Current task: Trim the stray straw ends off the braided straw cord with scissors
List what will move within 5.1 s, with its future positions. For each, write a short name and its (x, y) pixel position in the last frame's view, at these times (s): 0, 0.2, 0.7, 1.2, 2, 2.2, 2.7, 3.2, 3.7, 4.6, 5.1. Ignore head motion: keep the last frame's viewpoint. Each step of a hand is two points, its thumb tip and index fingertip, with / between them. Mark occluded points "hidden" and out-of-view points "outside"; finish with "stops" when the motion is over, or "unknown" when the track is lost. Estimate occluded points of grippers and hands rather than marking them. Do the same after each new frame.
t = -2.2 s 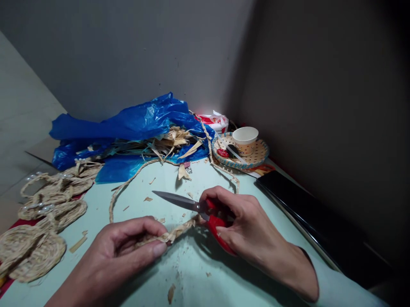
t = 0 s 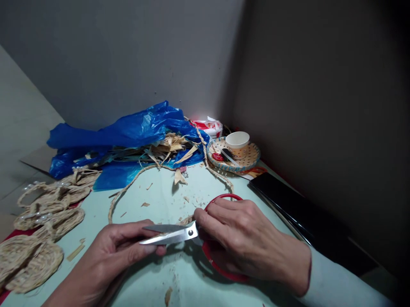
red-handled scissors: (193, 231) (193, 230) (200, 200) (197, 201) (189, 226) (190, 225) (191, 223) (197, 207) (202, 205) (209, 197) (210, 196)
braided straw cord: (168, 234) (181, 223) (178, 225) (175, 225) (174, 216) (175, 214) (180, 213) (178, 228) (178, 226) stops
left hand: (163, 242)/(168, 248) (165, 241)/(164, 241) (162, 236)/(161, 246) (159, 231)/(159, 236) (165, 238)/(155, 230) (164, 238)/(155, 231) (154, 236)/(154, 231) (166, 234)/(160, 235) (163, 234)/(165, 236) (167, 238)/(170, 246) (162, 244)/(170, 234)
right hand: (208, 229)/(202, 230) (203, 228)/(202, 230) (205, 218)/(199, 209) (207, 216)/(198, 204) (202, 237)/(191, 216) (203, 235)/(192, 216) (203, 222)/(197, 221) (196, 226)/(193, 215) (190, 228)/(193, 211) (206, 206)/(204, 204) (205, 205)/(205, 204)

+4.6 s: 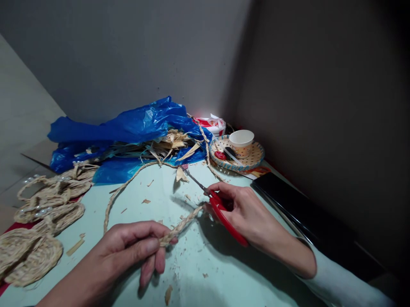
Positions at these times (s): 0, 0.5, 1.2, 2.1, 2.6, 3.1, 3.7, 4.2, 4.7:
red-handled scissors: (211, 196) (213, 194) (210, 200) (204, 199) (200, 202) (187, 221) (189, 224) stops
braided straw cord: (182, 225) (181, 224) (180, 221) (174, 218) (174, 215) (168, 236) (172, 208) (178, 209) (177, 210)
left hand: (168, 236)/(171, 245) (164, 242)/(172, 233) (165, 227)/(167, 238) (158, 219)/(156, 222) (162, 225)/(165, 227) (162, 231)/(160, 245) (154, 222)/(153, 217) (159, 225)/(157, 239) (159, 226)/(154, 246)
right hand: (209, 205)/(206, 203) (208, 203)/(207, 203) (200, 214)/(202, 205) (202, 215)/(197, 206) (218, 222)/(200, 208) (216, 236)/(193, 220) (209, 245)/(195, 230) (207, 237)/(198, 231) (207, 242)/(199, 237)

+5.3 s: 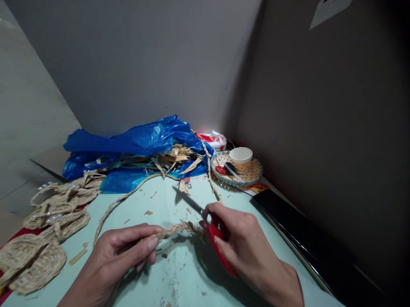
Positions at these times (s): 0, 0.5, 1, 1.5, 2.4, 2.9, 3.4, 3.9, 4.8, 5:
red-handled scissors: (207, 217) (205, 215) (212, 225) (209, 226) (226, 200) (225, 201) (217, 222) (214, 228) (192, 234) (196, 227)
braided straw cord: (177, 228) (178, 234) (175, 230) (175, 237) (178, 211) (178, 216) (174, 228) (170, 235) (174, 261) (178, 262)
left hand: (161, 234)/(163, 234) (157, 235)/(158, 245) (145, 228)/(154, 238) (151, 233)/(157, 245) (138, 217)/(149, 211) (143, 219)/(144, 235) (141, 213)/(145, 222) (143, 219)/(150, 231) (180, 240)/(171, 264) (176, 236)/(167, 262)
right hand: (209, 231)/(207, 231) (208, 235)/(200, 220) (193, 242)/(200, 217) (188, 253)/(197, 224) (202, 216)/(213, 209) (209, 209)/(217, 219) (210, 237)/(211, 235) (204, 240)/(208, 241) (165, 266)/(182, 230) (170, 265)/(188, 222)

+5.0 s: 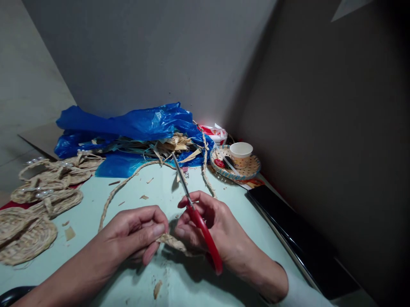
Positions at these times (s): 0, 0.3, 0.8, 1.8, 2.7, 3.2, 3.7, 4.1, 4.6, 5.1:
red-handled scissors: (193, 211) (207, 209) (202, 218) (203, 212) (185, 222) (187, 219) (191, 213) (202, 205) (215, 194) (227, 189)
braided straw cord: (173, 242) (172, 232) (169, 228) (176, 232) (164, 194) (174, 198) (165, 213) (169, 204) (174, 203) (179, 203)
left hand: (172, 218)/(162, 242) (155, 210)/(145, 226) (149, 205)/(155, 210) (168, 230)/(173, 234) (152, 207)/(149, 200) (163, 220)/(164, 212) (166, 217)/(164, 211) (164, 216)/(163, 218) (155, 211)/(155, 213) (155, 216)/(155, 211)
right hand: (167, 243)/(185, 207) (191, 227)/(197, 207) (181, 260)/(193, 226) (183, 243)/(196, 220) (198, 233)/(191, 212) (200, 232)/(189, 214) (204, 224)/(192, 212) (199, 215)/(196, 207) (197, 201)/(205, 192) (207, 201)/(215, 188)

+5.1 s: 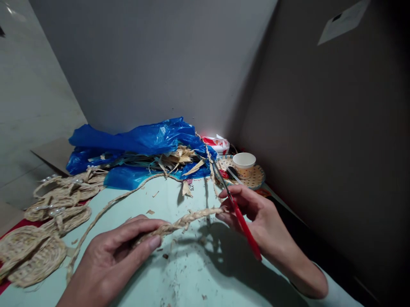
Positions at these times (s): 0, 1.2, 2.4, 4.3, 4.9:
red-handled scissors: (233, 204) (200, 238) (204, 237) (209, 226) (201, 234)
braided straw cord: (186, 220) (174, 234) (163, 234) hidden (166, 232)
left hand: (164, 234)/(163, 228) (160, 226)/(161, 226) (162, 231)/(153, 235) unknown
right hand: (214, 217)/(221, 203) (217, 252)/(212, 250) (219, 250)/(209, 244) (221, 243)/(214, 242) (212, 253)/(203, 246)

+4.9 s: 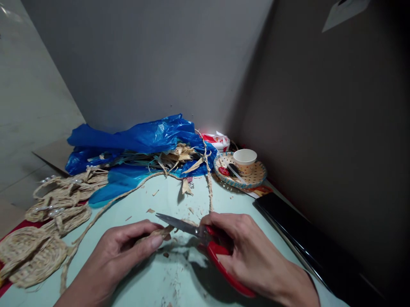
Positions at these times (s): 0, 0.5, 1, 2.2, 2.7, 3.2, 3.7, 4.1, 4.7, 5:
red-handled scissors: (202, 233) (209, 222) (203, 232) (200, 237) (200, 239) (199, 241) (199, 245) (200, 249) (211, 228) (212, 223)
braided straw cord: (165, 231) (176, 224) hidden hidden hidden (167, 238) (172, 233) (174, 236) (182, 242) (185, 236)
right hand: (213, 252)/(203, 245) (201, 252)/(207, 233) (221, 249)/(207, 234) (214, 241)/(206, 234) (213, 237)/(210, 239) (219, 250)/(214, 250) (191, 277)/(219, 262) (197, 270)/(218, 269) (196, 245)/(214, 243) (201, 231)/(215, 236)

